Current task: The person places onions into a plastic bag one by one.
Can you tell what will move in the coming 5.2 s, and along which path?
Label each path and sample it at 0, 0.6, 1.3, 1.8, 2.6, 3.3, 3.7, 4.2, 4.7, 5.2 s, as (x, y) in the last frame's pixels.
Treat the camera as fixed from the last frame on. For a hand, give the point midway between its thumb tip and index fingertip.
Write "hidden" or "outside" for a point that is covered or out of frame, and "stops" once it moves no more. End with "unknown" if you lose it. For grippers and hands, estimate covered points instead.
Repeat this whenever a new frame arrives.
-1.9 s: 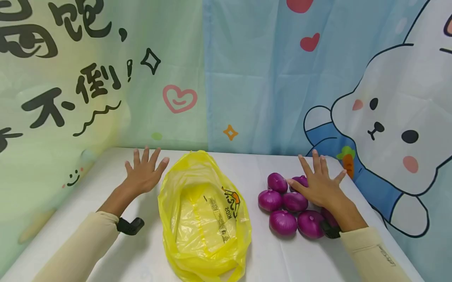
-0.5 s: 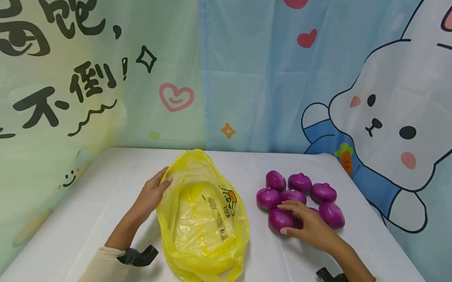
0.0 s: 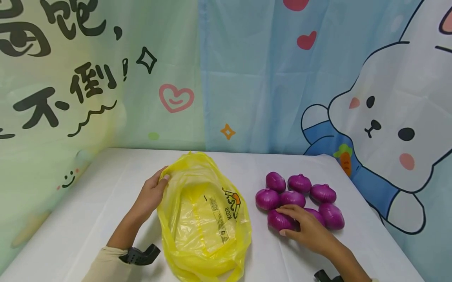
purple onion: (280, 220) (279, 204) (246, 173) (214, 172) (197, 193) (199, 203) (200, 205) (201, 218) stops
right hand: (282, 219) (283, 202) (254, 173) (222, 170) (201, 188) (203, 200) (203, 202) (208, 200) (238, 192) (268, 189)

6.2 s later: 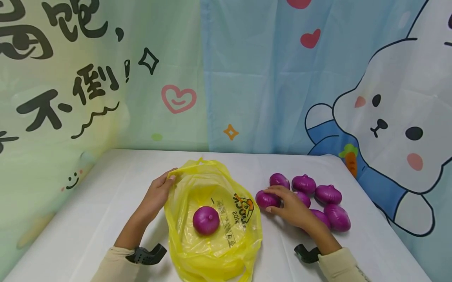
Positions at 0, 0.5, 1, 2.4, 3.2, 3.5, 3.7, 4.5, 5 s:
purple onion: (268, 199) (267, 197) (264, 178) (219, 177) (211, 196) (210, 199) (211, 200) (211, 206) (211, 207)
right hand: (270, 198) (270, 194) (270, 177) (229, 174) (218, 191) (216, 193) (216, 194) (216, 201) (216, 202)

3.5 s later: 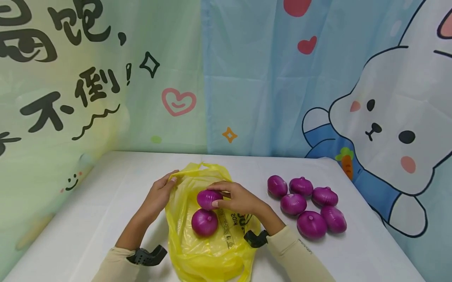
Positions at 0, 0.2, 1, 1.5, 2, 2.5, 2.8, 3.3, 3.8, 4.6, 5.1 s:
right hand: (215, 194) (215, 195) (215, 202) (215, 203) (224, 204) (240, 204) (252, 205) (282, 205) (312, 200) (305, 212) (303, 223)

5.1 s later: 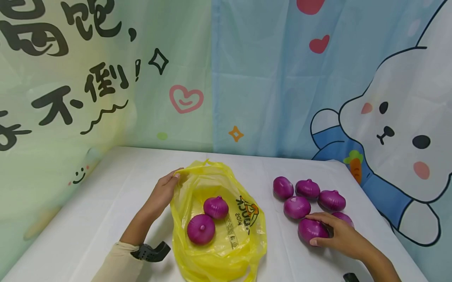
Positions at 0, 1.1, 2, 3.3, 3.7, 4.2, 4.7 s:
purple onion: (313, 232) (288, 213) (245, 194) (216, 208) (212, 209) (211, 211) (240, 228)
right hand: (309, 226) (290, 207) (249, 189) (219, 203) (215, 205) (213, 207) (221, 209)

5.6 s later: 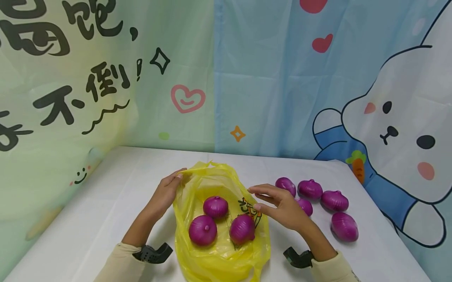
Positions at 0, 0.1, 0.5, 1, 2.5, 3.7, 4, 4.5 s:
purple onion: (302, 207) (302, 207) (302, 207) (302, 207) (293, 202) (259, 187) (244, 193) (226, 197)
right hand: (256, 196) (261, 196) (281, 195) (301, 194) (295, 198) (266, 184) (251, 189) (232, 192)

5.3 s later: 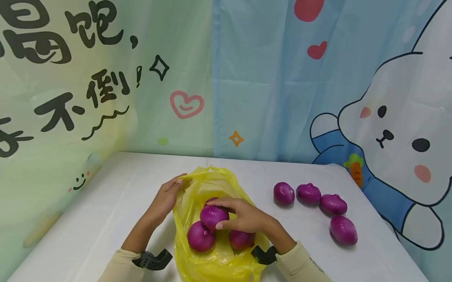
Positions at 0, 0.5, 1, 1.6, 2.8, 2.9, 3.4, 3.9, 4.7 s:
yellow plastic bag: (220, 227) (220, 227) (221, 227) (221, 227) (223, 227) (222, 227) (222, 225) (222, 218) (221, 219)
left hand: (191, 176) (191, 176) (191, 176) (190, 176) (195, 170) (195, 168) (198, 167) (201, 162) (197, 168)
right hand: (218, 212) (218, 211) (223, 214) (251, 196) (273, 192) (273, 192) (257, 203) (257, 192) (284, 184)

